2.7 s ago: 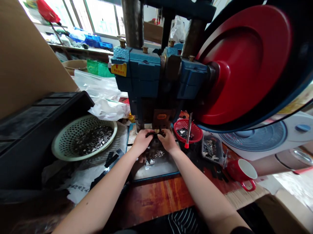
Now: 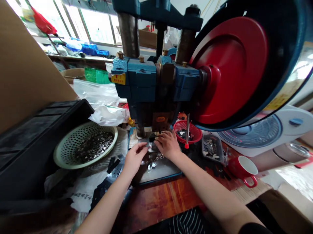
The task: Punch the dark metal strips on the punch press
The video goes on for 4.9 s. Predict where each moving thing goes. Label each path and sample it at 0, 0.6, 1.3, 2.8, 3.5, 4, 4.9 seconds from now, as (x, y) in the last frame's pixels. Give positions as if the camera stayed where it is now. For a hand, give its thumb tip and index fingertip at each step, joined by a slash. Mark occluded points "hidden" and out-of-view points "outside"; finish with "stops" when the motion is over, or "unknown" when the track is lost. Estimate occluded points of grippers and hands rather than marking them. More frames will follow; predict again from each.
dark metal strip: (142, 149) (150, 138) (150, 138) hidden hidden hidden hidden
dark metal strip: hidden hidden hidden hidden (110, 171) (117, 167) (146, 165)
left hand: (148, 147)/(147, 144) (153, 137)/(154, 137) (152, 138)/(153, 136) (115, 169)/(113, 167) (115, 169)/(114, 168) (116, 170)/(116, 170) (139, 168)/(144, 168)
right hand: (155, 142)/(154, 140) (161, 142)/(158, 138) (156, 145)/(155, 139) (167, 133)/(168, 135) (159, 161)/(159, 162) (159, 141)/(158, 142) (156, 158)/(149, 157)

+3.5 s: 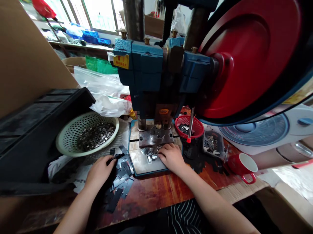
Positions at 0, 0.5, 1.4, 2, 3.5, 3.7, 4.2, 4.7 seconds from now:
dark metal strip: (111, 161) (118, 157) (147, 157) (149, 156) (146, 162) (146, 163) (142, 155) (144, 146)
left hand: (115, 159)/(115, 158) (116, 160)/(117, 160) (140, 159)/(144, 159) (146, 160)/(147, 151) (151, 173)/(153, 164) (150, 174)/(153, 164) (141, 157)/(142, 153) (146, 144)/(147, 142)
right hand: (159, 154)/(159, 154) (160, 134)/(160, 135) (157, 150)/(150, 149) (156, 155)/(153, 151) (167, 168)/(163, 163) (169, 170)/(163, 167) (165, 140)/(164, 141) (157, 136)/(156, 132)

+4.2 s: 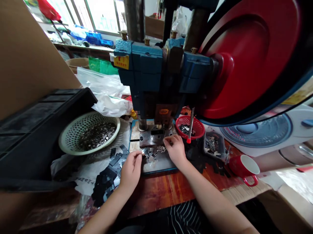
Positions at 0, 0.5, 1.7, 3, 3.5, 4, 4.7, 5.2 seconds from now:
dark metal strip: (142, 155) (144, 146) (151, 130) hidden hidden hidden hidden hidden
dark metal strip: hidden hidden hidden hidden (118, 159) (150, 153) (148, 153) (146, 153)
left hand: (141, 157)/(142, 153) (146, 144)/(147, 142) (153, 129)/(154, 127) (119, 158)/(117, 156) (124, 157)/(122, 157) (152, 151)/(151, 150) (147, 155)/(147, 143) (146, 154)/(146, 149)
right hand: (165, 140)/(164, 141) (158, 136)/(156, 132) (161, 135)/(158, 132) (176, 128)/(174, 129) (159, 151)/(158, 151) (162, 135)/(161, 137) (163, 140)/(160, 139) (152, 156)/(150, 155)

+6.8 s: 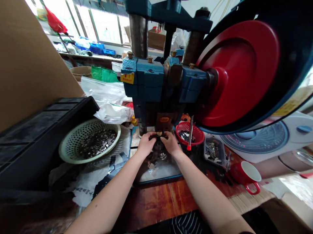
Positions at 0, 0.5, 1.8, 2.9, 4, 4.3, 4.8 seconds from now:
dark metal strip: (156, 136) (143, 160) (145, 157) (151, 166) (158, 193) stops
left hand: (156, 138)/(158, 134) (144, 161)/(146, 157) (148, 156)/(149, 155) (154, 167)/(153, 164) (158, 193)/(156, 188) stops
right hand: (161, 137)/(160, 134) (172, 159)/(169, 159) (159, 137)/(159, 138) (167, 191)/(166, 191) (170, 186)/(167, 189) stops

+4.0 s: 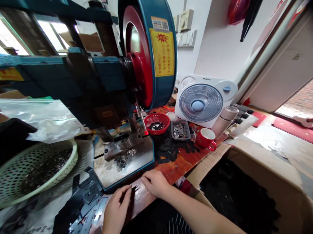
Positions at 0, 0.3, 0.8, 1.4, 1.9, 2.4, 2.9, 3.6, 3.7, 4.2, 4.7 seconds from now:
dark metal strip: (133, 191) (133, 190) (134, 189) (135, 189) (133, 191) (134, 190) (134, 190) (134, 191) (135, 191) (133, 191) (119, 146)
left hand: (131, 190)/(131, 188) (131, 190)/(132, 188) (132, 190)/(132, 188) (131, 190)/(132, 188) (131, 191)/(131, 188) (130, 192)/(131, 189) (131, 190)/(132, 188) (131, 191)/(133, 190) (131, 191)/(133, 190) (129, 191)/(130, 189) (114, 145)/(116, 144)
right hand: (143, 178)/(142, 183) (143, 178)/(142, 183) (143, 178)/(141, 182) (143, 177)/(141, 182) (142, 179)/(140, 182) (141, 179)/(140, 183) (141, 179)/(141, 183) (140, 180)/(139, 183) (140, 181)/(139, 183) (140, 182)/(137, 185) (125, 144)/(120, 144)

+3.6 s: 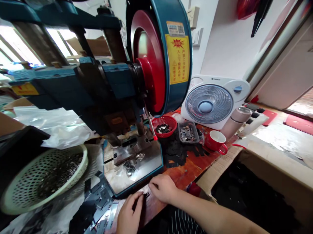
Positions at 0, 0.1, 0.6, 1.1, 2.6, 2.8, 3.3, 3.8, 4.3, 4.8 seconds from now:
dark metal strip: (145, 196) (146, 197) (144, 196) (129, 151) (125, 144) (126, 145) hidden hidden hidden hidden
left hand: (143, 197)/(144, 195) (143, 197)/(144, 195) (140, 197)/(141, 194) (124, 151)/(126, 149) (124, 144)/(127, 142) (125, 144)/(127, 142) (120, 144)/(122, 142) (116, 172)/(115, 166) (101, 201)/(95, 192) (98, 197)/(97, 196)
right hand: (151, 186)/(149, 188) (150, 186)/(149, 188) (151, 187)/(148, 191) (134, 149)/(130, 149) (136, 144)/(128, 145) (135, 146)/(127, 146) (150, 139)/(147, 138) (156, 139)/(154, 144) (133, 141)/(136, 140) (145, 159)/(143, 160)

